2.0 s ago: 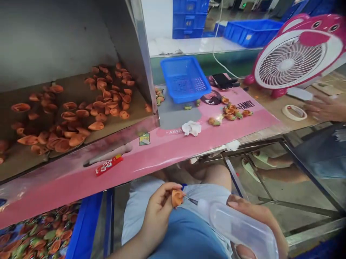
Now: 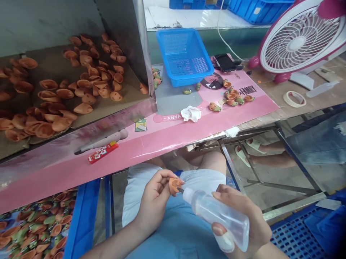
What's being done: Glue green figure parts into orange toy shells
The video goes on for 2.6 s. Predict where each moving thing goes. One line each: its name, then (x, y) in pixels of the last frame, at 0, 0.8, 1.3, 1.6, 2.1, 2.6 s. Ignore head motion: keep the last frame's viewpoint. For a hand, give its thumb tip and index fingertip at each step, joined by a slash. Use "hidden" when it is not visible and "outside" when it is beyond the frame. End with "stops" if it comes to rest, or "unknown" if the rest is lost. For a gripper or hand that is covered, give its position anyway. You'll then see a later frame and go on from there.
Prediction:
right hand: (216, 224)/(217, 198) (215, 221)/(215, 198) (213, 218)/(213, 198) (212, 215)/(214, 196) stops

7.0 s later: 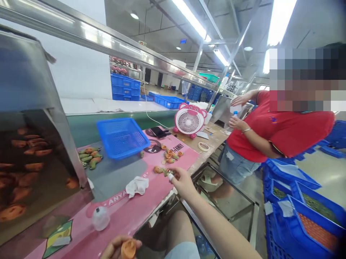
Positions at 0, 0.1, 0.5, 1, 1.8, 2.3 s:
orange toy shell: hidden hidden (150, 255) outside stops
green figure part: (168, 173) (168, 194) (166, 245) (155, 256) (154, 257) (157, 257)
right hand: (167, 180)/(164, 174) (172, 193)/(169, 186) (171, 253)/(163, 240) outside/(152, 254) outside/(148, 258) outside/(151, 251)

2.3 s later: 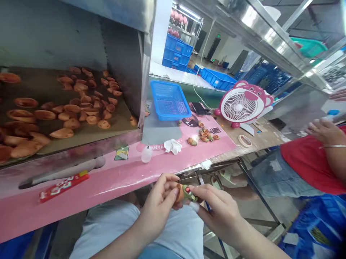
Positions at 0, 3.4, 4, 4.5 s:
orange toy shell: (180, 193) (177, 195) (174, 197) (174, 198)
green figure part: (190, 194) (186, 196) (184, 198) (183, 198)
left hand: (177, 183)/(178, 180) (175, 188)/(180, 203) (172, 186)/(178, 205) (173, 188)/(180, 207)
right hand: (193, 198)/(187, 187) (195, 209)/(186, 197) (194, 202)/(183, 195) (198, 203)/(184, 198)

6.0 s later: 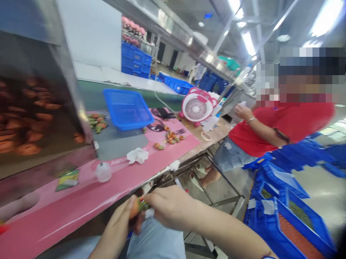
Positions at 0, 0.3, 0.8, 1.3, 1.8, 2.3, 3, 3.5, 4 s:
orange toy shell: (135, 207) (139, 201) (139, 203) (140, 204) (138, 202) (133, 200) (136, 204) stops
green figure part: (144, 204) (151, 199) (152, 202) (152, 203) (149, 201) (146, 201) (147, 205) stops
left hand: (139, 196)/(143, 215) (129, 196)/(141, 195) (139, 201)/(142, 206) (145, 207)/(143, 208) (142, 207)/(141, 208) (138, 202)/(138, 205) (141, 207)/(138, 211) unknown
right hand: (152, 210)/(145, 203) (154, 201)/(158, 202) (153, 210)/(151, 200) (150, 213)/(155, 207) (148, 212)/(153, 211) (146, 208)/(149, 203) (143, 216)/(147, 209) unknown

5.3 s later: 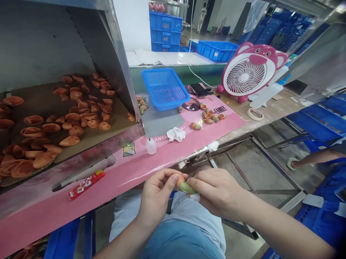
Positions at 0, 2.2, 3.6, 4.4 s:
orange toy shell: (180, 181) hidden (187, 181) (182, 181)
green figure part: (187, 188) hidden (199, 187) (194, 186)

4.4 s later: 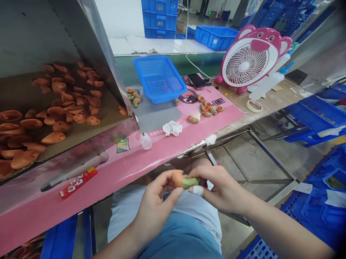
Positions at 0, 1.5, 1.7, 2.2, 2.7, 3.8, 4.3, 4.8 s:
clear glue bottle: (146, 141) (146, 141) (146, 141) (146, 141) (146, 141) (152, 141) (210, 182) hidden
orange toy shell: (177, 178) (178, 175) (179, 172) (187, 127) (191, 119) stops
green figure part: (190, 183) (186, 175) (187, 172) (194, 128) (196, 120) stops
left hand: (183, 187)/(183, 177) (173, 180)/(176, 176) (175, 178)/(177, 176) (171, 181)/(171, 171) (74, 159)/(79, 149) (175, 134)/(173, 126) (171, 205)/(169, 202) (167, 197)/(166, 198)
right hand: (191, 189)/(189, 184) (199, 178)/(185, 170) (200, 178)/(185, 170) (197, 130)/(197, 128) (150, 152)/(157, 135) (145, 152)/(150, 137) (207, 188)/(207, 174) unknown

